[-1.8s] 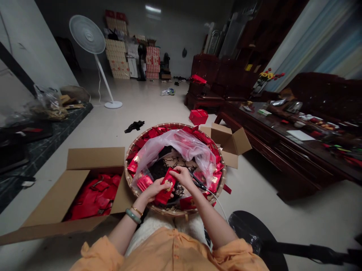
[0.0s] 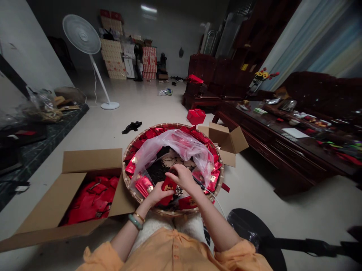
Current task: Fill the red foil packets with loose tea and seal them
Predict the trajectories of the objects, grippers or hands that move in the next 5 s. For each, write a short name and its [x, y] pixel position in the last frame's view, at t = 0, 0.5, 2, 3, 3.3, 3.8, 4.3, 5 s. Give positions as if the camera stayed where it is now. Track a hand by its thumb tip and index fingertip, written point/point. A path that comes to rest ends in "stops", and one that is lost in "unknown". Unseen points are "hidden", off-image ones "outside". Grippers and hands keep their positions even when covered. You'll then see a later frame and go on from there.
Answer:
black corded handheld heat sealer: [197, 181] [197, 181] [184, 178] stops
left hand: [176, 192]/[173, 189] [166, 177]/[174, 190] stops
right hand: [166, 174]/[170, 171] [170, 167]/[174, 173] [175, 176]/[177, 179] [175, 177]/[174, 177] stops

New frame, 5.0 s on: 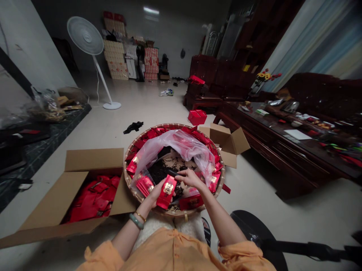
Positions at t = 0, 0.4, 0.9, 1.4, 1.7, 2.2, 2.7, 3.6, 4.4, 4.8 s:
red foil packet with gold label: hidden hidden hidden hidden hidden hidden [152, 193] [157, 192] [160, 193] [161, 195]
black corded handheld heat sealer: [184, 179] [184, 179] [189, 176] [194, 179] stops
left hand: [167, 177]/[175, 188] [167, 177]/[175, 188] [164, 176]/[172, 187] [168, 178]/[176, 190] [168, 180]/[176, 192] [164, 177]/[171, 184] [149, 188]/[145, 179] [155, 181]/[157, 172] [158, 184]/[162, 177] [160, 185]/[162, 185]
right hand: [176, 177]/[175, 179] [175, 178]/[175, 179] [185, 174]/[189, 170] [172, 172]/[172, 174] [172, 174]/[173, 179] [176, 173]/[175, 175] [196, 154]/[195, 150] [160, 192]/[159, 183] [166, 188]/[163, 175] [168, 187]/[164, 177]

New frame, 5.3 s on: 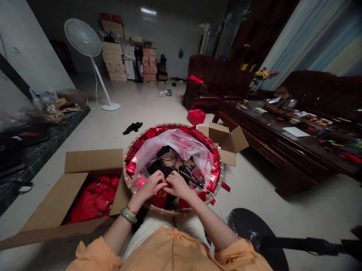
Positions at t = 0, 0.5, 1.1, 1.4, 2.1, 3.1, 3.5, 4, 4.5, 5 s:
red foil packet with gold label: [160, 196] [164, 197] [163, 191] [161, 190] [159, 191] [166, 177] [163, 177] [160, 176] [152, 174] [149, 177]
left hand: [166, 183]/[164, 184] [173, 184]/[170, 186] [172, 172]/[167, 178] [171, 170]/[165, 177] [174, 172]/[172, 174] [165, 181]/[165, 168] [161, 181]/[164, 170] [160, 181]/[162, 170] [155, 175]/[153, 167] [152, 177]/[147, 170]
right hand: [163, 189]/[165, 186] [168, 190]/[170, 190] [168, 184]/[170, 185] [165, 181]/[167, 181] [166, 180]/[168, 183] [174, 170]/[165, 175] [172, 165]/[160, 173] [171, 163]/[160, 174] [174, 172]/[173, 168] [154, 177]/[158, 163]

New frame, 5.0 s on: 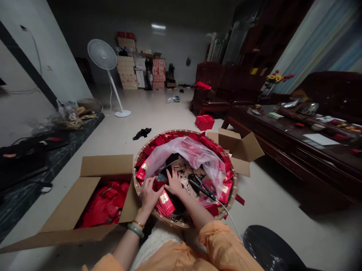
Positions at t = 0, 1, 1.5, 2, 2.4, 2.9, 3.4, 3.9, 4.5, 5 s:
red foil packet with gold label: [159, 184] [161, 186] [168, 192] [169, 185] [178, 180] [178, 181] stops
handful of dark loose tea leaves: [171, 175] [169, 175] [179, 178] [183, 175] [188, 165] [185, 167] [184, 169] [184, 170] [182, 171] hidden
left hand: [161, 184]/[157, 177] [157, 181]/[159, 177] [164, 184]/[165, 185] [169, 180]/[169, 181] [179, 177]/[181, 178] [181, 179]/[182, 179] stops
right hand: [163, 184]/[167, 170] [164, 184]/[165, 178] [181, 171]/[178, 174] [186, 169]/[184, 169] [194, 158]/[190, 158] [192, 159]/[186, 160] [191, 160]/[185, 161] [191, 162]/[184, 163] [186, 162]/[180, 163] [185, 164]/[178, 167]

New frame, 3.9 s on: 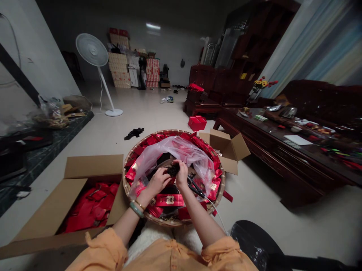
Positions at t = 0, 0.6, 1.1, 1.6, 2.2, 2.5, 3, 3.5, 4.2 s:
red foil packet with gold label: [168, 181] [168, 181] [167, 182] [166, 183] [164, 178] [167, 182] [167, 185] [167, 186] [169, 190]
left hand: [169, 178]/[171, 178] [170, 180]/[171, 181] [169, 179]/[170, 180] [166, 178]/[168, 178] [166, 182]/[165, 172] [169, 186]/[169, 179] [170, 184]/[171, 179] [168, 178]/[169, 181] [176, 188]/[174, 185]
right hand: [181, 161]/[174, 162] [176, 161]/[170, 162] [175, 163]/[168, 166] [175, 167]/[173, 163] [171, 173]/[169, 175] [172, 178]/[170, 176] [172, 177]/[174, 176] [172, 175]/[178, 178] [170, 178]/[175, 181]

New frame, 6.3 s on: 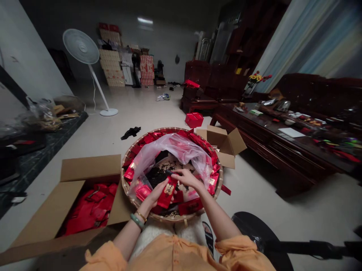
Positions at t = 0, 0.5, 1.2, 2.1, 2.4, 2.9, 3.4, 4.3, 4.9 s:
red foil packet with gold label: [167, 193] [167, 194] [166, 195] [166, 195] [165, 196] [164, 194] [168, 193] [171, 183] [217, 144]
black corded handheld heat sealer: [184, 181] [184, 181] [184, 181] [183, 181] [183, 181] [184, 179] [187, 181] [194, 183] hidden
left hand: [168, 178]/[174, 185] [167, 179]/[175, 190] [166, 179]/[174, 191] [167, 180]/[174, 193] [167, 179]/[174, 186] [171, 181]/[170, 181] [166, 178]/[167, 180] [162, 174]/[166, 175] [159, 192]/[160, 186]
right hand: [172, 175]/[171, 175] [171, 177]/[171, 178] [172, 176]/[171, 176] [172, 178]/[173, 180] [172, 179]/[173, 183] [175, 175]/[176, 174] [178, 178]/[182, 175] [180, 170]/[182, 171] [174, 181]/[172, 179]

